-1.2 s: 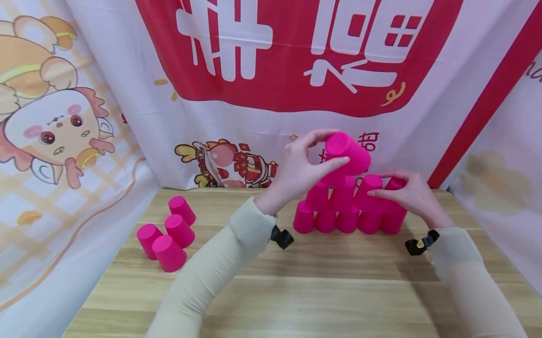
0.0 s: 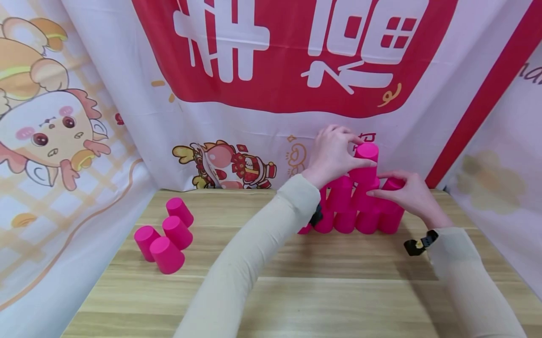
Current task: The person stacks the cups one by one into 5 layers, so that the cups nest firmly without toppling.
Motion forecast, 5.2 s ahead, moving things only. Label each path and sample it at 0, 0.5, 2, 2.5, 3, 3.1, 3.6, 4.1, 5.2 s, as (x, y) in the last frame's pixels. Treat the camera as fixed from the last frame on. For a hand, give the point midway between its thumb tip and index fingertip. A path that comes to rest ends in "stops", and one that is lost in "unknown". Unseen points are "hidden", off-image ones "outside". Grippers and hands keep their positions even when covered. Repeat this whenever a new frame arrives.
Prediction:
left hand: (363, 152) (361, 153) (360, 146) (326, 136) (276, 160) (269, 167) (258, 208) (222, 222) (147, 237)
right hand: (369, 183) (369, 183) (385, 184) (395, 175) (382, 178) (374, 184) (322, 220) (274, 257) (198, 259)

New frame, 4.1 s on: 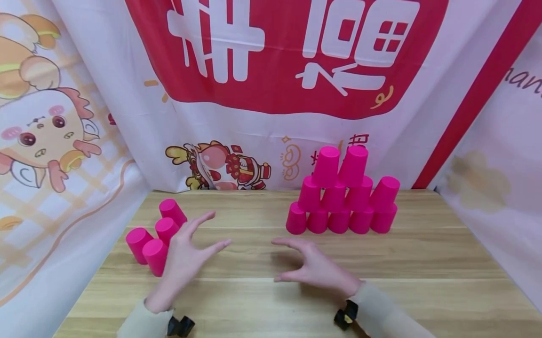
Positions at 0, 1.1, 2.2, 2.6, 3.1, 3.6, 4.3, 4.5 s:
pink plastic cup: (156, 256) (156, 256) (188, 276) (197, 276) (234, 260) (276, 251) (347, 223) (369, 207)
pink plastic cup: (138, 243) (145, 242) (186, 245) (188, 245) stops
left hand: (217, 224) (139, 239) (180, 243) (184, 241) stops
right hand: (269, 258) (192, 262) (175, 266) (184, 265) (221, 251) (266, 241) (339, 211) (363, 195)

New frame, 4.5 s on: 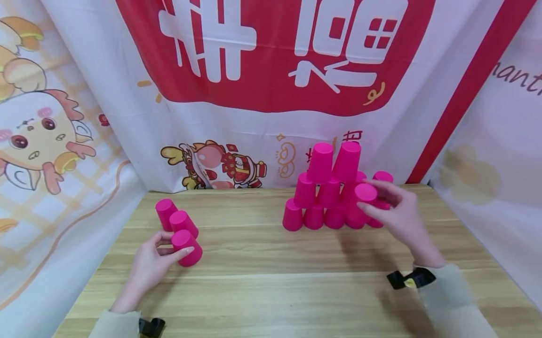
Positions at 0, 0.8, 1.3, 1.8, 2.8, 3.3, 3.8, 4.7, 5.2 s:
pink plastic cup: (362, 202) (395, 147) (377, 158) stops
pink plastic cup: (187, 248) (187, 248) (187, 248) (187, 248) (233, 186) (280, 148) (321, 115) (343, 127) (343, 128)
left hand: (182, 241) (182, 241) (181, 240) (181, 241) (226, 180) (274, 139) (317, 103) (340, 117) (319, 105)
right hand: (357, 190) (397, 133) (377, 144) (376, 146) unknown

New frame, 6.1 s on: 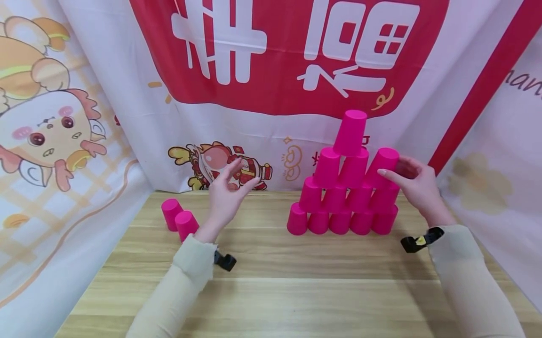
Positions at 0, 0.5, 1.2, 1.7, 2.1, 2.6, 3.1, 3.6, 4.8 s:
pink plastic cup: (186, 225) (186, 225) (188, 228) (188, 229) (198, 221) (228, 218) (273, 221) (314, 228) (386, 164)
left hand: (245, 167) (193, 205) (181, 220) (182, 220) (190, 213) (221, 208) (269, 212) (308, 219) (374, 155)

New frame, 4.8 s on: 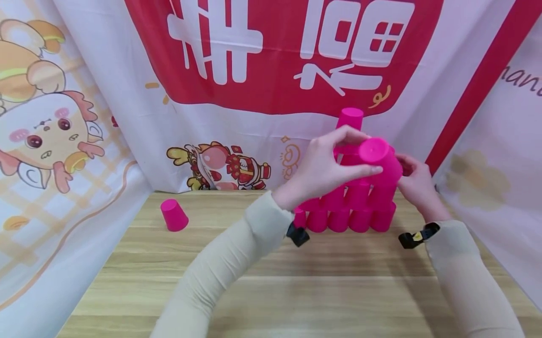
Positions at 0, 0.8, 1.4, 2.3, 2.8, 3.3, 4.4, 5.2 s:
pink plastic cup: (381, 161) (381, 99) (375, 126) stops
left hand: (370, 153) (378, 86) (374, 111) (375, 115) (373, 104) (359, 86) (228, 151) (164, 201)

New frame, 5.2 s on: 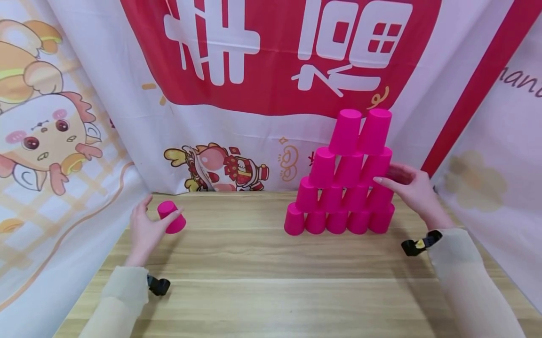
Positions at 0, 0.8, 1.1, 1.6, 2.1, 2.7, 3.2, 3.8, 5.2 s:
pink plastic cup: (171, 217) (171, 216) (170, 216) (173, 216) (180, 199) (210, 168) (247, 151) (299, 112) (372, 87)
left hand: (162, 202) (165, 213) (167, 213) (170, 218) (178, 200) (206, 171) (242, 154) (292, 119) (363, 95)

